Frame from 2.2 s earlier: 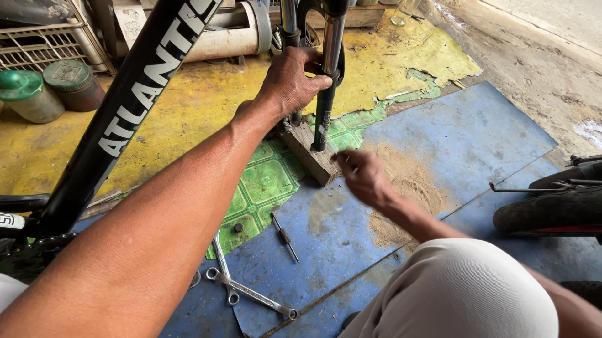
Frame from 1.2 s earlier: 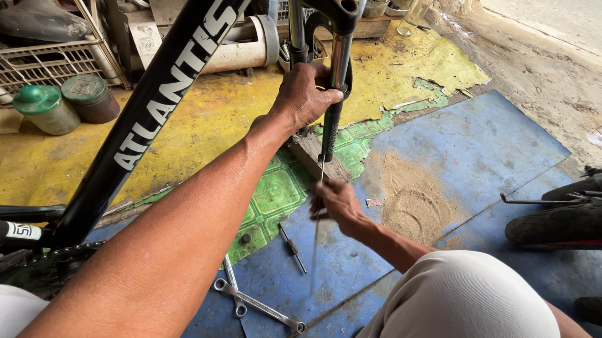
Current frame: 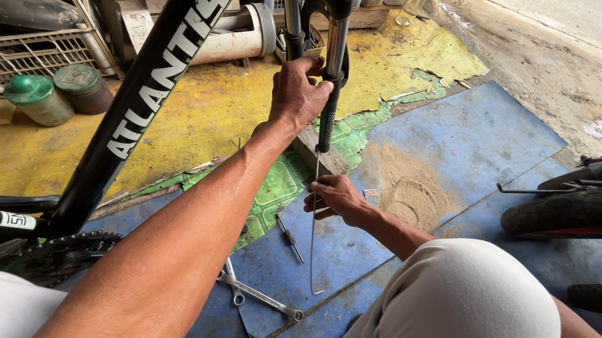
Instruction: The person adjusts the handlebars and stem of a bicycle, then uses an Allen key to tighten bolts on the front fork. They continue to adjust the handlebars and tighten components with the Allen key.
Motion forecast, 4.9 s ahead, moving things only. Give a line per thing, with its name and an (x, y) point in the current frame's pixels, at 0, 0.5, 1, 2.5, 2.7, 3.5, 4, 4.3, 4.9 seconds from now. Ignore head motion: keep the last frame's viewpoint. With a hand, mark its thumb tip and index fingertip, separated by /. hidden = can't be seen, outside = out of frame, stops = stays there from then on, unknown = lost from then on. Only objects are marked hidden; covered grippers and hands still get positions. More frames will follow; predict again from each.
black Atlantis bicycle: (153, 94) (155, 68) outside outside outside outside outside outside outside
long bent metal rod (Allen key): (313, 223) (306, 235) stops
left hand: (336, 72)/(333, 52) outside outside outside outside outside outside outside outside
right hand: (313, 182)/(309, 191) (386, 123)/(370, 120) outside outside outside outside outside outside outside

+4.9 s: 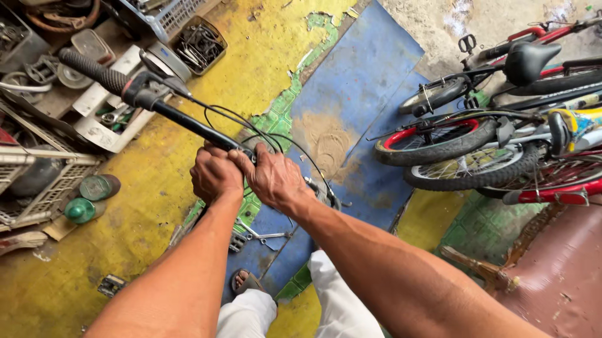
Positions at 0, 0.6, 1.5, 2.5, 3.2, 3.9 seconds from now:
black Atlantis bicycle: (186, 230) (188, 224) (183, 230) (185, 228) (181, 217) (173, 247)
left hand: (216, 146)/(222, 156) (223, 157)/(224, 164) (220, 154)/(224, 161) (213, 146)/(221, 156) (229, 146)/(236, 153) (223, 140)/(235, 151)
right hand: (233, 154)/(260, 158) (237, 159)/(264, 167) (232, 155)/(259, 161) (232, 154)/(258, 159) (244, 147)/(268, 148) (240, 148)/(265, 155)

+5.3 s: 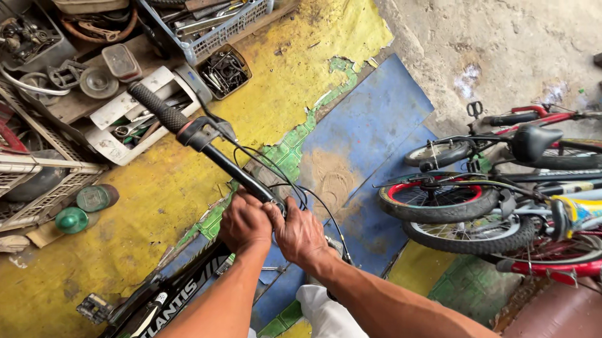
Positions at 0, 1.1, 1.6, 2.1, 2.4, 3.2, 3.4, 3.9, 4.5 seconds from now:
black Atlantis bicycle: (188, 282) (185, 285) (188, 276) (189, 278) (193, 276) (186, 282) (187, 279) (193, 270) (192, 272)
left hand: (249, 190)/(255, 204) (251, 197)/(253, 205) (246, 188)/(250, 193) (242, 191)/(251, 199) (250, 194)/(253, 205) (247, 195)/(252, 200) (246, 196)/(251, 204) (250, 189)/(257, 196) (248, 194)/(252, 203)

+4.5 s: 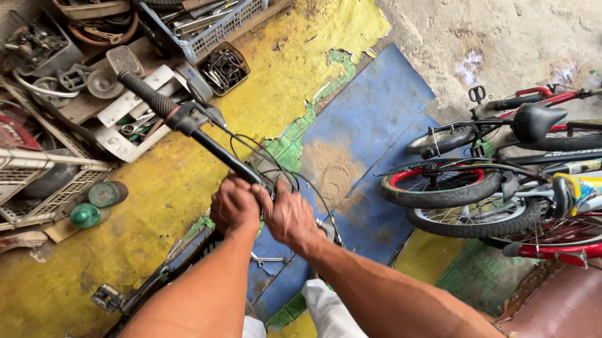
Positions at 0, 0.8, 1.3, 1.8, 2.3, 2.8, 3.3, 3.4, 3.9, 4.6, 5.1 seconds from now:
black Atlantis bicycle: (191, 253) (183, 259) (190, 256) (213, 234) (182, 270) (190, 304) (203, 252) (209, 242) (201, 213) (188, 214) (196, 215)
left hand: (243, 180)/(248, 189) (245, 175)/(247, 185) (236, 168)/(244, 181) (233, 154)/(233, 165) (235, 147)/(222, 141) (241, 212)/(234, 212) (268, 214)/(261, 206) (268, 204)/(260, 197) (268, 175)/(260, 169) (268, 169)/(262, 173) (267, 175)/(275, 174)
right hand: (257, 189)/(278, 192) (257, 187)/(279, 188) (254, 183)/(276, 188) (253, 170)/(274, 179) (256, 158)/(277, 175) (296, 187)/(292, 175) (290, 261)/(285, 252) (287, 224)/(283, 214) (288, 181)/(276, 178) (259, 218)/(255, 209) (252, 223)/(250, 217)

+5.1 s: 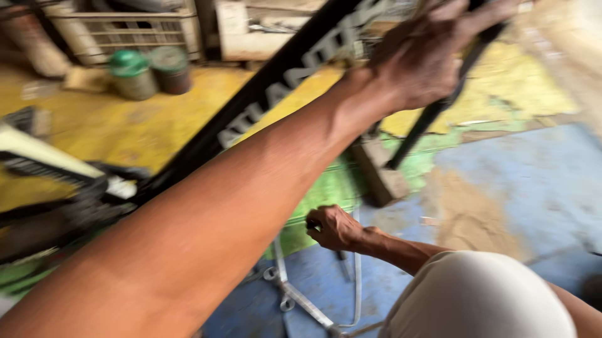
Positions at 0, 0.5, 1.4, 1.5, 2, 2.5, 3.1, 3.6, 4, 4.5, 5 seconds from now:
black Atlantis bicycle: (277, 89) (293, 77) (285, 86) (286, 85) (287, 81) (286, 81) (283, 86) (283, 90) (283, 91) (284, 86) (285, 85)
small black fork cap: (311, 223) (544, 52) (535, 2) (535, 3) (526, 9) (530, 10) outside (528, 0) outside stops
left hand: (463, 47)/outside (501, 16)/(507, 5) outside/(512, 10) outside/(506, 18) (499, 9)/(494, 24) (511, 5)/(506, 18) outside/(487, 26) outside/(483, 22) (499, 1)/(481, 17) outside/(521, 1) outside
right hand: (311, 231)/(312, 222) (521, 60)/(518, 49) (524, 18)/(525, 3) (522, 23)/(521, 6) (516, 30)/(505, 16) (536, 21)/(512, 16) (540, 2)/outside (526, 11)/outside (546, 6)/outside (553, 4)/outside (551, 0)/outside

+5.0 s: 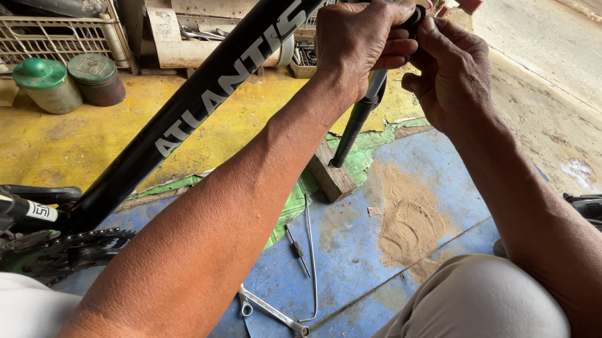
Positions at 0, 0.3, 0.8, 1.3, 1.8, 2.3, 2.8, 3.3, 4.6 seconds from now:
black Atlantis bicycle: (214, 94) (214, 97) (214, 98) (218, 94) (225, 89) (227, 82) stops
small black fork cap: (417, 16) (414, 19) (413, 24) (407, 34) (417, 32) (420, 32) (423, 32) (423, 32) (405, 32)
left hand: (404, 8)/(402, 19) (401, 10)/(402, 24) (401, 18)/(402, 40) (396, 27)/(404, 42) (417, 20)/(410, 39) (424, 24)/(418, 51) (412, 22)/(415, 40) (409, 30)/(416, 44) (399, 12)/(390, 46)
right hand: (427, 20)/(410, 19) (428, 18)/(411, 22) (431, 22)/(410, 36) (422, 28)/(408, 45) (430, 24)/(416, 44) (437, 35)/(426, 37) (426, 39)/(422, 35) (421, 40)/(425, 35) (396, 32)/(400, 27)

